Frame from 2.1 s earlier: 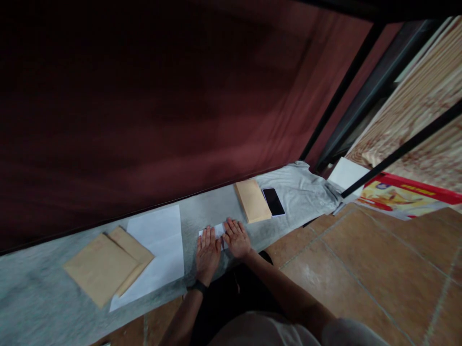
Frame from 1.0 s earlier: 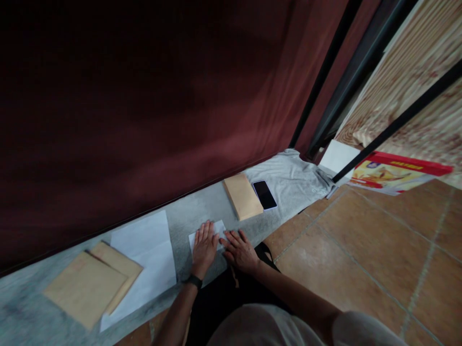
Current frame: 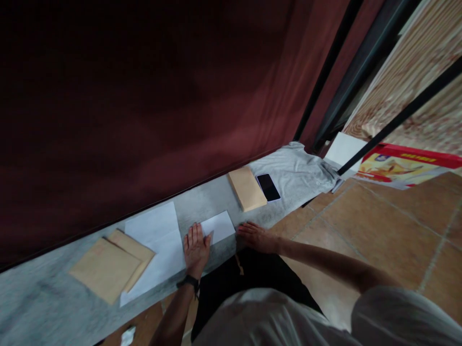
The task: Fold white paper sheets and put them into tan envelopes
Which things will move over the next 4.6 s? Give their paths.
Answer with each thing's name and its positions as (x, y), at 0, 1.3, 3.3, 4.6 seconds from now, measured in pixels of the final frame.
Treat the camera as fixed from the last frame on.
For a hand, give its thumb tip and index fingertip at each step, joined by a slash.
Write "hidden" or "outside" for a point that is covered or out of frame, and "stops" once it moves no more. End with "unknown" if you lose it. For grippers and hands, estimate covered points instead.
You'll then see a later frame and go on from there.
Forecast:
left hand: (209, 236)/(199, 225) (217, 234)/(212, 221) (215, 235)/(206, 225) (222, 237)/(212, 224)
right hand: (243, 244)/(235, 235) (222, 232)/(221, 217) unknown

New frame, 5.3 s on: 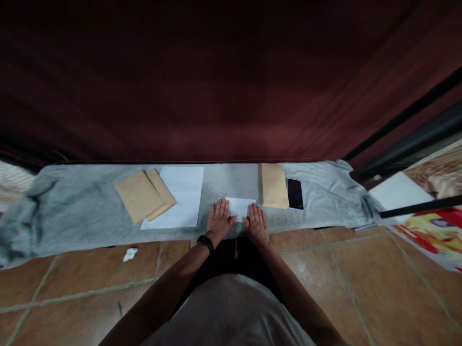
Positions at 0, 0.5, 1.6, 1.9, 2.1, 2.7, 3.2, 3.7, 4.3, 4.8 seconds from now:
folded white paper: (240, 210) (239, 211) (239, 209) (239, 209) (239, 210) (239, 211) (238, 210) (235, 209) (236, 198) (236, 208)
left hand: (233, 217)/(228, 202) (230, 218)/(229, 203) (248, 218)/(246, 205) (239, 216)/(236, 202) (234, 214)/(230, 200) (227, 215)/(229, 201) (230, 214)/(228, 200) (228, 214)/(225, 200) (212, 208)/(208, 195) (232, 224)/(231, 211)
right hand: (245, 219)/(250, 206) (234, 220)/(235, 207) (247, 222)/(249, 209) (246, 221)/(250, 208) (246, 221)/(250, 208) (231, 213)/(232, 202) (239, 214)/(243, 202) (244, 209)/(244, 198) (244, 207)/(238, 204) (237, 219)/(237, 208)

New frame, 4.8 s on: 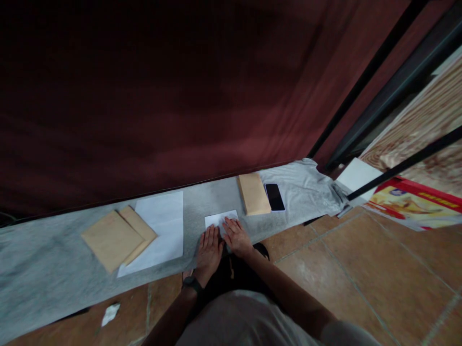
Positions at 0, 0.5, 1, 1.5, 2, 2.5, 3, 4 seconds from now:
left hand: (220, 243)/(218, 229) (225, 231)/(219, 219) (217, 232)/(211, 219) (216, 231)/(210, 219) (216, 237)/(208, 224) (222, 249)/(218, 233) (220, 252)/(215, 235) (221, 232)/(213, 220)
right hand: (225, 236)/(223, 225) (228, 233)/(227, 220) (221, 228)/(224, 214) (227, 226)/(231, 213) (228, 227)/(232, 213) (229, 229)/(231, 215) (235, 246)/(233, 231) (229, 234)/(228, 222)

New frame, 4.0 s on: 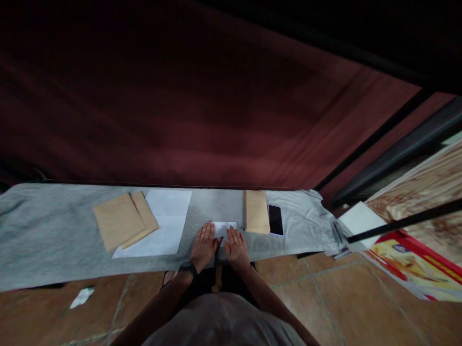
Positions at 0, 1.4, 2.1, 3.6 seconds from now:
left hand: (218, 240)/(214, 226) (216, 245)/(219, 233) (212, 233)/(211, 236) (222, 244)/(218, 229)
right hand: (226, 244)/(227, 231) (226, 237)/(231, 225) (236, 236)/(233, 233) (226, 243)/(230, 229)

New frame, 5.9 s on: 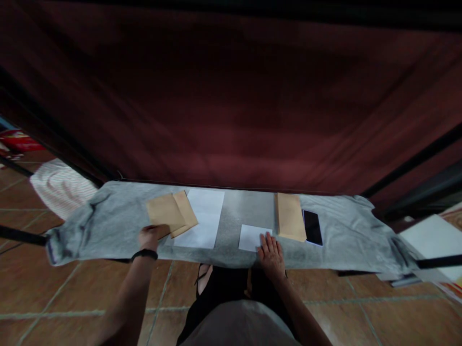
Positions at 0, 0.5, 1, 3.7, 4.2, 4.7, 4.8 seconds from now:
tan envelope: (165, 215) (218, 227) (233, 233) (255, 257) (223, 242) (215, 244) (215, 244)
left hand: (163, 218)/(159, 220) (222, 244)/(215, 244) unknown
right hand: (260, 250)/(262, 236) (237, 240)/(232, 234) (247, 240)/(243, 239) unknown

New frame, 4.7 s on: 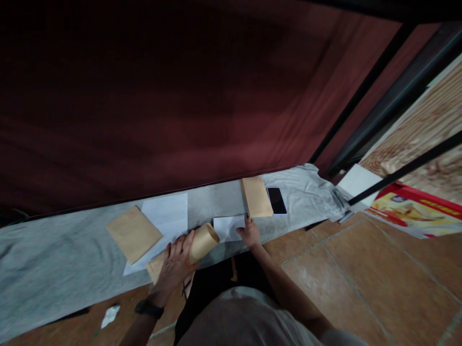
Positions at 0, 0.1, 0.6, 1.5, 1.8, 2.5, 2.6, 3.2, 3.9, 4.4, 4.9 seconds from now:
folded white paper: (230, 229) (232, 225) (233, 230) (236, 228) (239, 227) hidden hidden hidden hidden hidden hidden
tan envelope: (184, 253) (184, 252) (188, 249) (211, 241) (214, 240) (223, 219) (221, 219) (216, 218) stops
left hand: (193, 260)/(193, 233) (193, 260)/(192, 233) (199, 257)/(196, 230) (217, 253)/(220, 225) (219, 253)/(223, 224) (220, 234)/(217, 231) (227, 236)/(225, 234) (214, 235)/(211, 230) (226, 211)/(224, 200) (222, 241)/(223, 227) (212, 241)/(217, 230)
right hand: (240, 229)/(243, 224) (244, 225)/(245, 224) (246, 227)/(245, 227) (232, 229)/(233, 235) (236, 231)/(238, 227) (237, 228)/(239, 227) (236, 228)/(238, 227) (239, 239)/(235, 226) (233, 243)/(226, 233) (232, 243)/(226, 235) (224, 241)/(219, 235)

